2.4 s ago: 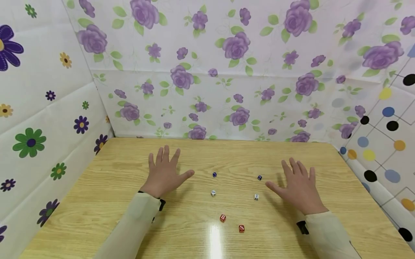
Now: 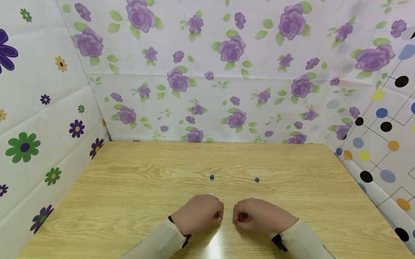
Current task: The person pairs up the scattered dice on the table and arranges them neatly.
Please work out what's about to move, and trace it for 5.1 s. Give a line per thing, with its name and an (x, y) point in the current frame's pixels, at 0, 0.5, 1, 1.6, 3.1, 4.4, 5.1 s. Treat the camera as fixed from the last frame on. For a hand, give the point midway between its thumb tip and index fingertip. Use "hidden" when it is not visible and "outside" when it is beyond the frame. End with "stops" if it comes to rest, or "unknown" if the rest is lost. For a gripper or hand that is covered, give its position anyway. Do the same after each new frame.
red die: (219, 218) (221, 224) (222, 228) (222, 229) (225, 232) (223, 230) (221, 230)
red die: (237, 222) (235, 224) (233, 228) (235, 229) (232, 233) (228, 230) (227, 231)
left hand: (215, 217) (216, 223) (218, 227) (216, 227) (219, 231) (219, 229) (216, 229)
right hand: (234, 221) (233, 224) (230, 228) (234, 226) (230, 230) (227, 229) (227, 228)

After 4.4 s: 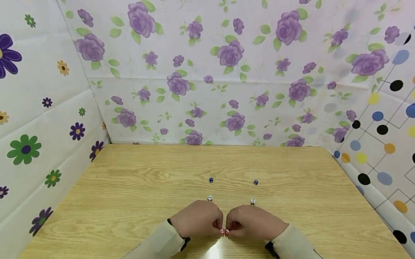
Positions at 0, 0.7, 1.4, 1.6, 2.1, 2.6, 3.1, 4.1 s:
left hand: (217, 231) (215, 231) (216, 231) (216, 231) (217, 230) (216, 230) (212, 220) (206, 200)
right hand: (226, 231) (226, 231) (225, 230) (224, 231) (225, 231) (225, 230) (230, 220) (249, 198)

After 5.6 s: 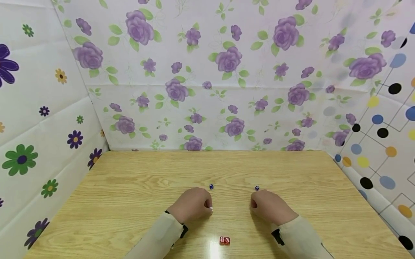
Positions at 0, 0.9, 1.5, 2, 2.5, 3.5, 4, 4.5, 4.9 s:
white die: (211, 209) (217, 211) stops
white die: hidden (242, 211) (242, 213) (241, 213) (238, 214) (237, 214) (236, 214) stops
right hand: (250, 207) (238, 211) (241, 212) (240, 211) (237, 213) (235, 213) (236, 213) (236, 214) (232, 215)

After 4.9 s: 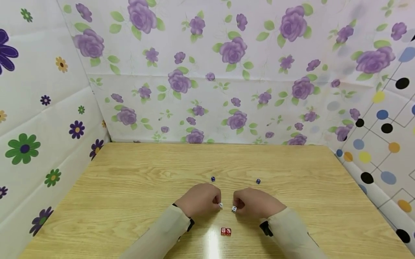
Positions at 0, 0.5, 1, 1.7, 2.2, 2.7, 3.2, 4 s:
blue die: (258, 181) (258, 181) (258, 181) (258, 181) (258, 181) (258, 181) (259, 182) (250, 187)
left hand: (216, 205) (218, 205) (219, 206) (220, 206) (220, 206) (214, 190) (212, 180) (211, 186)
right hand: (234, 208) (231, 205) (230, 205) (228, 206) (228, 207) (234, 198) (255, 182) (249, 188)

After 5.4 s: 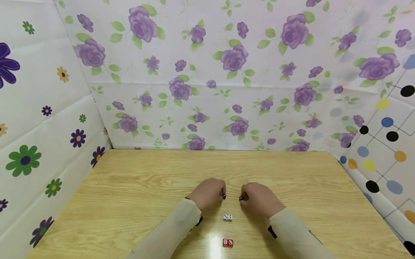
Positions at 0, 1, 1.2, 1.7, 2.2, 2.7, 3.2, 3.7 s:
blue die: (241, 198) (238, 198) (235, 198) (232, 199) stops
right hand: (239, 199) (235, 198) (234, 198) (231, 197) stops

